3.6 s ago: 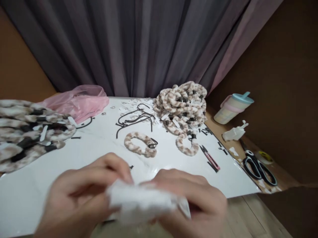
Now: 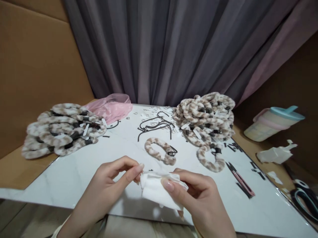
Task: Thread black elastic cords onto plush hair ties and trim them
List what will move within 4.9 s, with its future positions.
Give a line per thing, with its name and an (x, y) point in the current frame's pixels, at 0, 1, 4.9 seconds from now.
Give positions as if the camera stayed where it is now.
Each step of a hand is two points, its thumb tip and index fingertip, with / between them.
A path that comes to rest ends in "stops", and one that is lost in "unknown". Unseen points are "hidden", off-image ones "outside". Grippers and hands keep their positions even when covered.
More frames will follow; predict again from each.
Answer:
white tissue: (159, 190) (160, 196) (169, 179)
left hand: (143, 166)/(140, 178) (141, 162)/(138, 184) (171, 162)/(160, 187)
right hand: (164, 178)/(160, 191) (164, 179)/(164, 198) (173, 179)/(169, 177)

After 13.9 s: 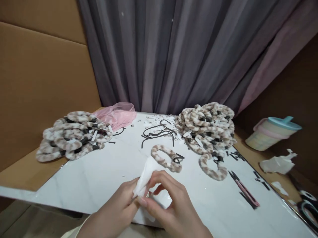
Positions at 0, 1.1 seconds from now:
white tissue: (145, 178) (159, 190)
left hand: (149, 192)/(154, 195) (150, 184)/(155, 180)
right hand: (144, 196)/(149, 194) (178, 194)/(179, 202)

